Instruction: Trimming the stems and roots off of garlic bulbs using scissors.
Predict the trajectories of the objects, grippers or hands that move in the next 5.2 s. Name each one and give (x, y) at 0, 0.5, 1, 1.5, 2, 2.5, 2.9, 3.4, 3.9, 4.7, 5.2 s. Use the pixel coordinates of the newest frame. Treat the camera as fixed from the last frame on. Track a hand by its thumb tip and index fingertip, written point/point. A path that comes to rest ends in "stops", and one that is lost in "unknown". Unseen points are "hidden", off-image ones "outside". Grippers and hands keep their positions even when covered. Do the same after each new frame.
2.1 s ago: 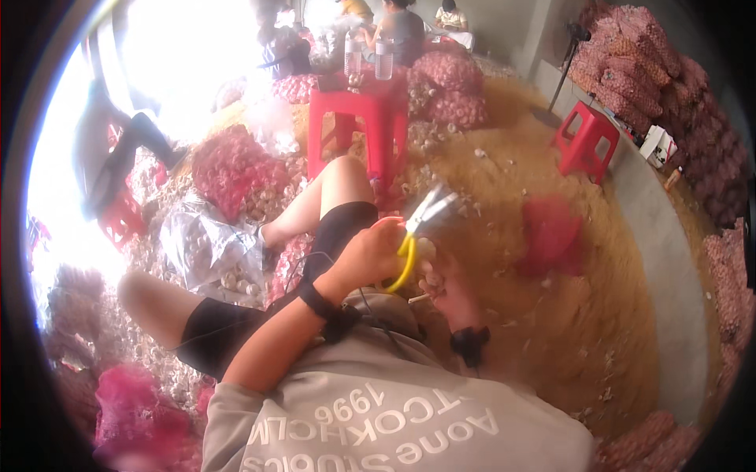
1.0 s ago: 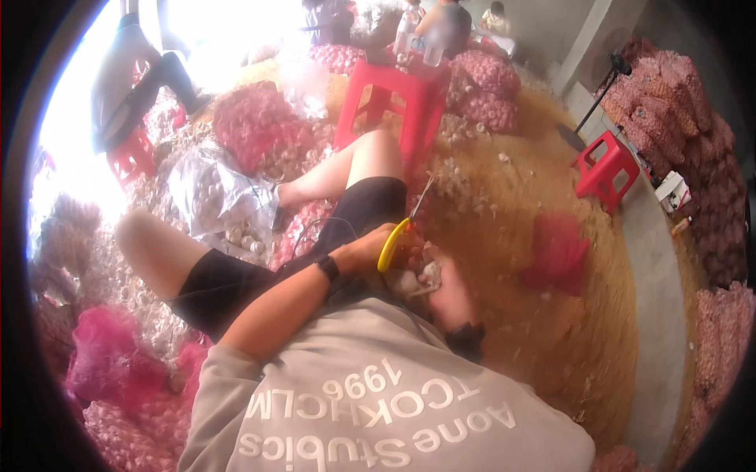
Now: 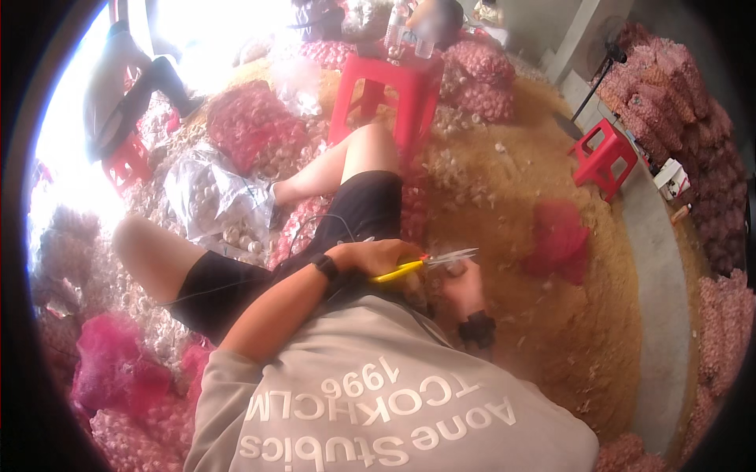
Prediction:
scissors with yellow and orange handles: (421, 262) (400, 215) (393, 210) (398, 208) (398, 209) (402, 212) (404, 216) (393, 202) (404, 213) (397, 206) (398, 204)
small bunch of white garlic bulbs: (454, 269) (444, 258) (424, 252) (426, 252) (428, 257) (426, 259) (426, 261) (426, 257) (425, 255) (426, 256) (431, 252)
left hand: (408, 286)/(422, 266) (417, 242)/(419, 235) (420, 244)/(422, 230) (417, 241)/(421, 221) (413, 242)/(420, 223) (415, 247)/(418, 231) (416, 244)/(419, 232) (410, 233)/(411, 224) (419, 244)/(418, 235) (416, 235)/(415, 225) (419, 232)/(417, 219)
right hand: (447, 263)/(444, 257) (448, 254)/(438, 242) (433, 240)/(415, 237) (425, 245)/(422, 229) (431, 243)/(422, 234) (436, 241)/(421, 239) (429, 243)/(419, 237) (430, 247)/(422, 237) (416, 253)/(423, 241) (436, 243)/(423, 234) (442, 240)/(429, 232)

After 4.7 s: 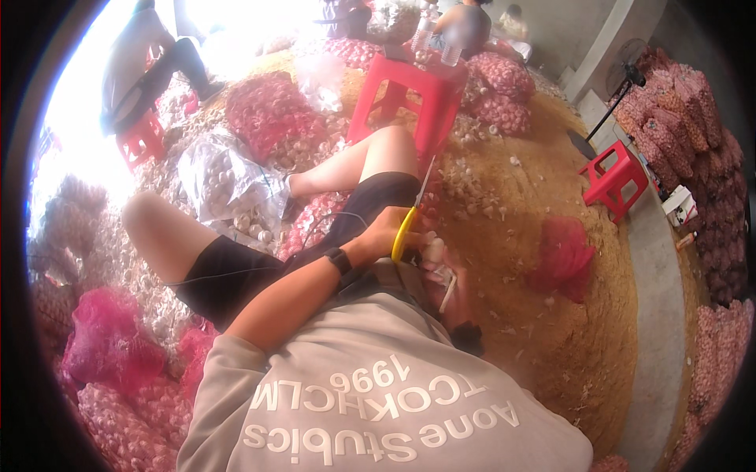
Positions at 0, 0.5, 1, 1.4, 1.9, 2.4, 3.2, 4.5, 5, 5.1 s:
scissors with yellow and orange handles: (413, 209) (415, 207) (421, 220) (417, 213) (419, 216) (409, 204) (412, 209) (412, 211) (426, 236) (427, 238)
small bunch of white garlic bulbs: (437, 260) (442, 256) (437, 258) (437, 258) (438, 257) (446, 261) (446, 253) (439, 252) (480, 245) (479, 245)
left hand: (430, 239)/(428, 229) (432, 236)/(432, 223) (427, 246)/(428, 235) (428, 242)/(429, 232) (429, 244)/(430, 235) (425, 226)/(425, 220) (429, 235)/(431, 228) (433, 239)/(428, 237) (418, 248)/(425, 232) (415, 248)/(426, 233)
right hand: (448, 248)/(436, 239) (454, 246)/(442, 238) (439, 249)/(438, 240) (451, 246)/(436, 244) (447, 247)/(435, 243) (444, 251)/(437, 246) (442, 249)/(439, 238) (433, 250)/(427, 236) (489, 240)/(475, 227) (493, 240)/(475, 227)

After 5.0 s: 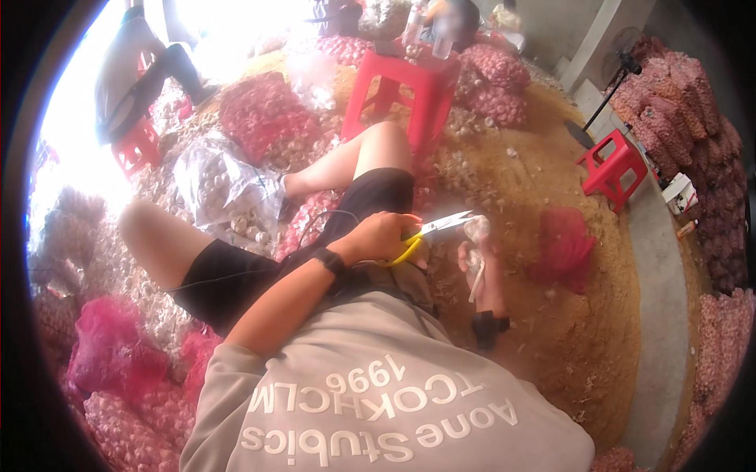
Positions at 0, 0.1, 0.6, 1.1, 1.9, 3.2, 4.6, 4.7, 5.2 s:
scissors with yellow and orange handles: (421, 232) (422, 234) (422, 236) (422, 234) (416, 221) (420, 213) (407, 206) (407, 205) (401, 200)
small bunch of white garlic bulbs: (476, 240) (475, 239) (477, 239) (472, 240) (469, 238) (439, 240) stops
left hand: (414, 244)/(420, 228) (410, 244)/(421, 229) (413, 248)/(422, 231) (411, 244)/(419, 229) (422, 233)/(419, 231) (429, 234)/(429, 226) (422, 224)/(419, 226) (421, 224)/(418, 226) (414, 220)/(412, 220)
right hand: (485, 234)/(471, 221) (489, 233)/(470, 222) (498, 233)/(472, 217) (484, 237)/(468, 218) (475, 233)/(469, 215) (431, 246)/(441, 218) (433, 242)/(441, 220) (437, 240)/(442, 219) (445, 243)/(444, 220)

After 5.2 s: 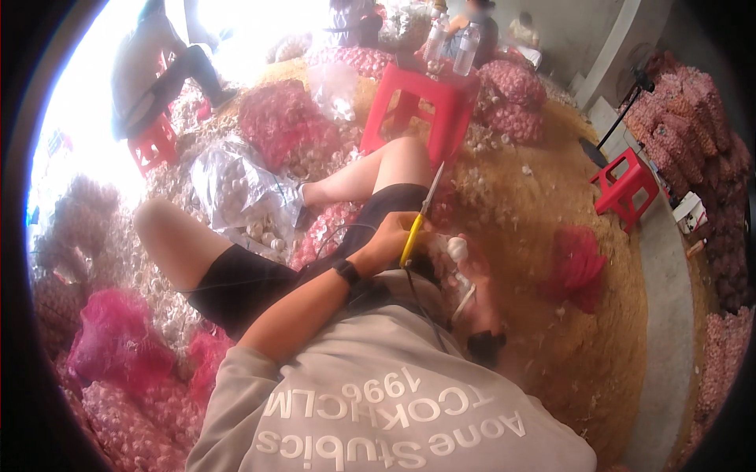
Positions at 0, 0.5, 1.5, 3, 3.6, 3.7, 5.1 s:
scissors with yellow and orange handles: (421, 216) (412, 206) (151, 161) (258, 284) (273, 283) (274, 283) (253, 291)
small bunch of white garlic bulbs: (457, 255) (463, 258) (279, 209) (313, 229) (316, 235) (316, 235) (441, 160)
left hand: (432, 236)/(430, 236) (428, 223)/(426, 226) (170, 158)/(181, 150) (280, 296)/(237, 275) (294, 296)/(257, 281) (296, 297)/(259, 283) (269, 294)/(269, 298)
right hand: (462, 259)/(461, 237) (469, 257)/(465, 239) (267, 208)/(267, 210) (319, 222)/(306, 206) (326, 237)/(308, 214) (326, 236)/(309, 212) (452, 152)/(442, 145)

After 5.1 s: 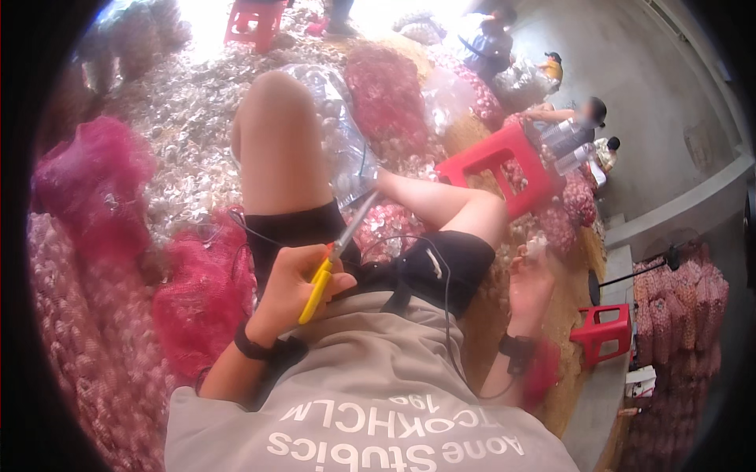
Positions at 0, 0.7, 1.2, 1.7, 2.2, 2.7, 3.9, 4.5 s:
scissors with yellow and orange handles: (328, 262) (327, 263) (324, 265) (319, 265) (315, 264) (316, 266) (311, 269) (310, 270)
small bunch of white garlic bulbs: (534, 249) (465, 233) (513, 219) (537, 246) (545, 272) (533, 278) (520, 252) (510, 244)
left hand: (352, 280)/(339, 279) (351, 281)/(340, 272) (344, 283)/(339, 272) (341, 281)/(335, 282) stops
right hand: (548, 251)/(542, 238) (454, 238)/(454, 220) (525, 213)/(521, 202) (545, 247)/(537, 239) (556, 265)/(550, 258) (538, 273)/(533, 262) (527, 238)/(523, 235) (522, 239)/(515, 225)

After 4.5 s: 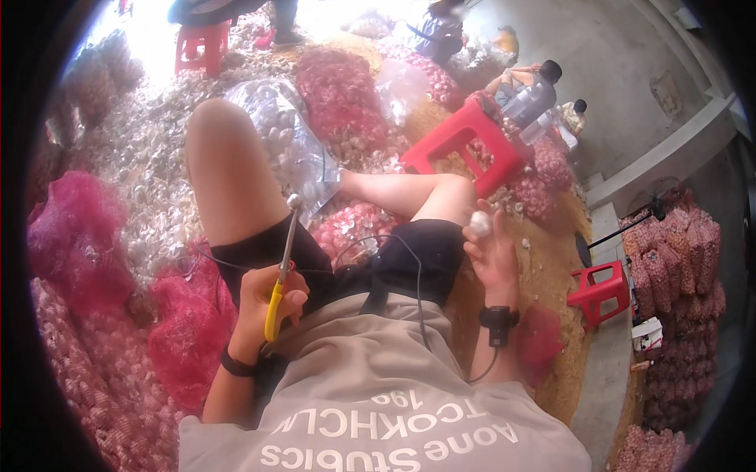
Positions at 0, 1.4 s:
scissors with yellow and orange handles: (279, 286) (257, 295)
small bunch of white garlic bulbs: (480, 223) (424, 197)
left hand: (305, 293)/(303, 287) (279, 300)/(285, 299)
right hand: (490, 216)/(482, 203) (407, 203)/(409, 194)

